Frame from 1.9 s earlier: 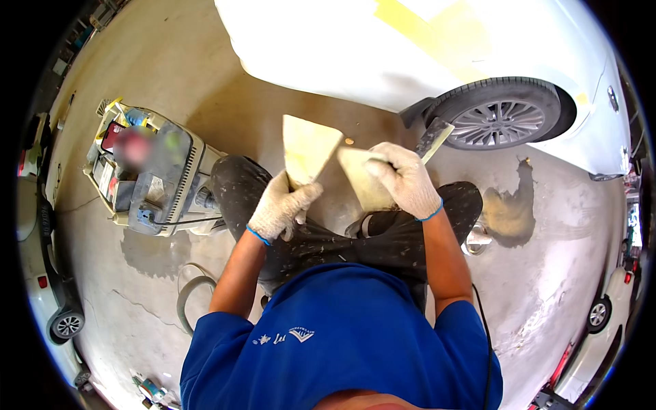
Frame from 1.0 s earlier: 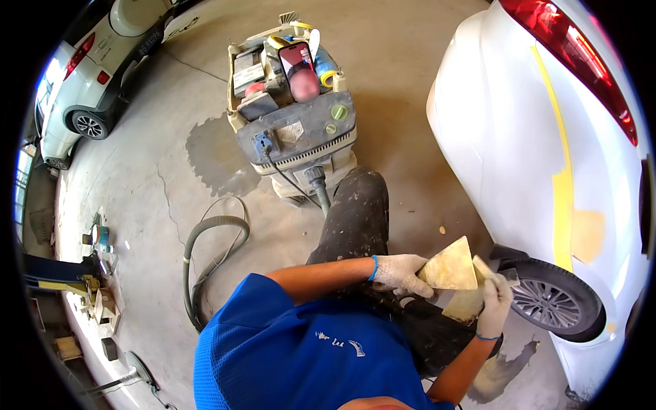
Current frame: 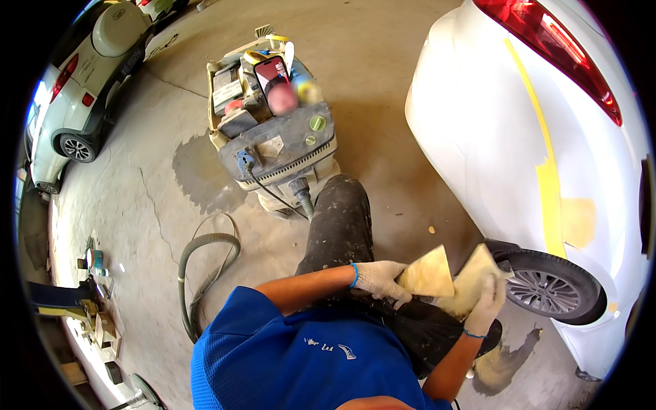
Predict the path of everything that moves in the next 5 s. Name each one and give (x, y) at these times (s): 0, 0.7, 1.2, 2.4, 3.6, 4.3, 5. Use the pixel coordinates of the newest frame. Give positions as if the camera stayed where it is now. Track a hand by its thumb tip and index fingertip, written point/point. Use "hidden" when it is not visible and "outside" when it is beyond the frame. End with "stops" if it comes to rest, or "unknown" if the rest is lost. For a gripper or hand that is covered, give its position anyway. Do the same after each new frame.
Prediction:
triangular putty knife: (427, 276) (440, 225) (442, 239) (434, 264) (437, 267) (439, 211) (430, 272)
rectangular yellowish putty spreader: (469, 281) (474, 282) (480, 273) (488, 278) (465, 300) (438, 301) (463, 267)
left hand: (410, 298)/(411, 291) (428, 261)/(421, 244) (430, 273)/(422, 260) (416, 291)/(416, 272) (423, 297)/(415, 287) (435, 247)/(427, 244) (416, 292)/(417, 284)
right hand: (486, 277)/(483, 270) (490, 281)/(492, 268) (495, 272)/(496, 261) (495, 280)/(498, 270) (470, 295)/(474, 287) (443, 300)/(444, 289) (473, 269)/(474, 259)

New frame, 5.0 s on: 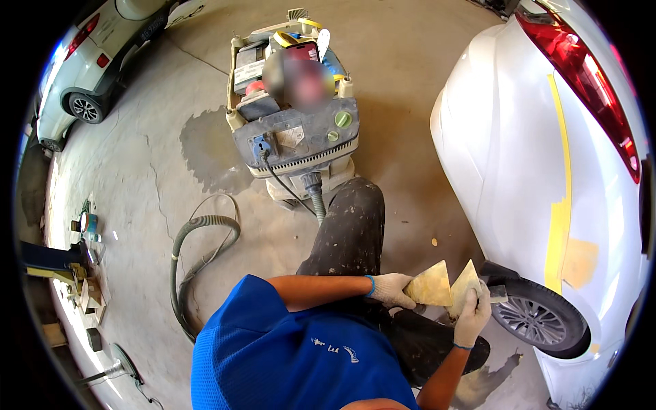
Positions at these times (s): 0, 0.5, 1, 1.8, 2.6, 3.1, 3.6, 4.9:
triangular putty knife: (430, 288) (427, 290) (432, 250) (434, 287) (439, 284) (442, 293) (434, 293) (451, 262)
rectangular yellowish putty spreader: (464, 288) (460, 292) (447, 301) (477, 299) (460, 319) (469, 319) (456, 326) (490, 314)
left hand: (415, 305)/(416, 297) (409, 306)/(410, 300) (424, 282)/(422, 269) (419, 306)/(419, 288) (423, 311)/(420, 293) (427, 320)/(424, 304) (416, 320)/(413, 308) (431, 298)/(433, 284)
right hand: (474, 292)/(476, 281) (469, 294)/(470, 284) (460, 299)/(462, 291) (484, 304)/(489, 296) (467, 314)/(472, 303) (477, 318)/(483, 307) (468, 320)/(468, 311) (500, 317)/(502, 310)

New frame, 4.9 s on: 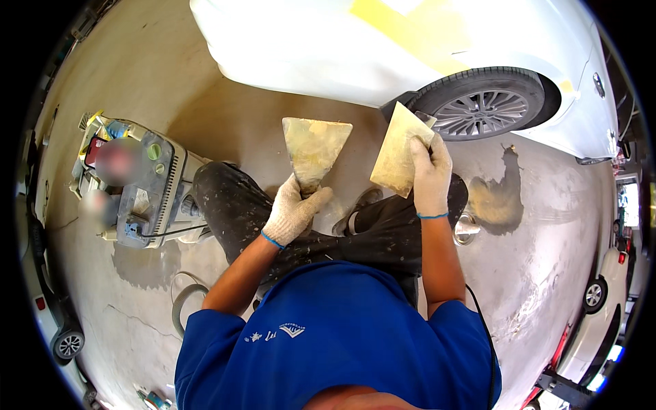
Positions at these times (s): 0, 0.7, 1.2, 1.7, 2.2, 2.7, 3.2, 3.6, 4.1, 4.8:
triangular putty knife: (314, 150) (291, 172) (317, 169) (323, 173) (324, 182) (311, 151) (146, 181) (125, 210) (137, 202) (289, 157)
rectangular yellowish putty spreader: (400, 150) (340, 156) (359, 151) (353, 144) (342, 153) (406, 123) (399, 132) (377, 169) (325, 250) (323, 170)
left hand: (328, 193)/(323, 180) (310, 212)/(305, 207) (331, 213)/(327, 206) (332, 218)/(326, 212) (333, 217)/(332, 204) (317, 199)/(323, 190) (179, 257)/(193, 241) (160, 255)/(167, 241) (171, 258)/(176, 244) (308, 205)/(302, 197)
right hand: (412, 144)/(409, 135) (345, 140)/(340, 136) (366, 139)/(362, 134) (361, 128)/(356, 125) (348, 140)/(343, 138) (419, 102)/(414, 89) (410, 112)/(402, 101) (285, 220)/(278, 201) (302, 288)/(285, 270) (334, 165)/(330, 159)

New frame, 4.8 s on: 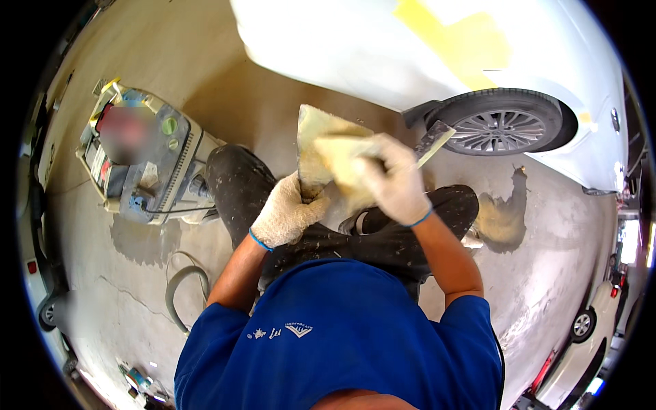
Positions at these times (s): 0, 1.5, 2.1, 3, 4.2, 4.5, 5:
triangular putty knife: (316, 149) (330, 193) (342, 188) (345, 181) (342, 168) (343, 171) (362, 187)
rectangular yellowish putty spreader: (351, 167) (344, 182) (375, 163) (362, 187) (401, 166) (405, 191) (391, 182)
left hand: (329, 200)/(324, 191) (350, 207)/(344, 202) (351, 224)/(353, 208) (359, 219)/(358, 206) (341, 215)/(346, 204) (336, 212)/(337, 207) (349, 212)/(349, 205)
right hand: (362, 163)/(358, 156) (360, 168)/(358, 164) (382, 152)/(384, 144) (373, 178)/(374, 170) (404, 164)/(408, 157) (408, 176)/(401, 162) (395, 171)/(385, 158)

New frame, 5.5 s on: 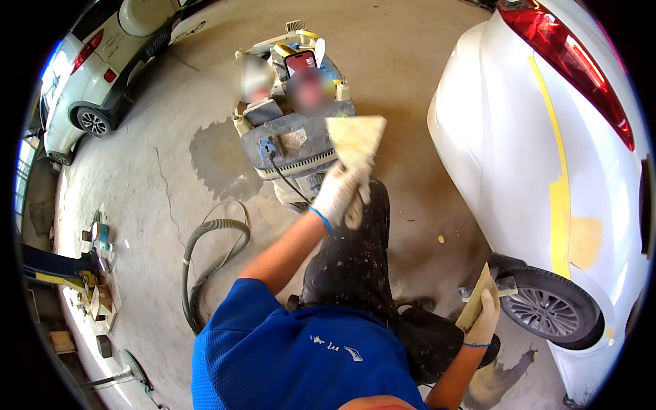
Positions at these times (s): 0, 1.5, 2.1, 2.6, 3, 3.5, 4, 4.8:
triangular putty knife: (355, 141) (444, 251) (441, 279) (433, 280) (432, 284) (438, 274) (443, 259) (446, 238)
rectangular yellowish putty spreader: (478, 297) (478, 274) (474, 272) (456, 278) (456, 283) (477, 280) (425, 272) (482, 252)
left hand: (363, 159)/(365, 162) (426, 279)/(427, 274) (425, 302)/(425, 297) (421, 301)/(421, 295) (419, 304)/(422, 298) (424, 298)/(424, 290) (425, 287)/(432, 268) (429, 273)/(429, 269)
right hand: (487, 291)/(487, 275) (483, 279)/(484, 273) (483, 275)/(483, 268) (467, 278)/(469, 272) (462, 285)/(464, 276) (477, 281)/(478, 279) (442, 281)/(449, 270) (471, 270)/(474, 265)

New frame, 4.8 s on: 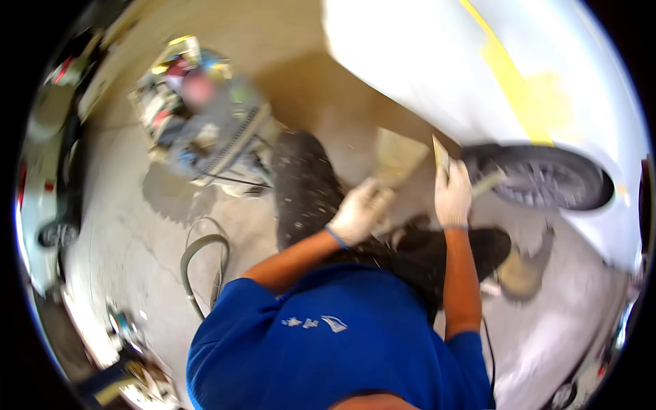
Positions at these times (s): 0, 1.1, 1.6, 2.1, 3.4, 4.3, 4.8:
triangular putty knife: (396, 159) (390, 163) (402, 178) (404, 176) (401, 183) (404, 191) (417, 198)
rectangular yellowish putty spreader: (441, 157) (451, 193) (415, 209) (465, 182) (439, 192) (460, 184) (454, 207)
left hand: (394, 201)/(394, 197) (387, 195)/(384, 200) (392, 208)/(391, 205) (394, 205)/(387, 207) (384, 205)/(382, 209) (401, 219)/(394, 229) (410, 228)/(402, 239)
right hand: (437, 181)/(438, 174) (449, 189)/(446, 186) (424, 209)/(427, 200) (452, 196)/(452, 194) (445, 194)/(443, 193) (452, 199)/(452, 189) (461, 208)/(457, 197)

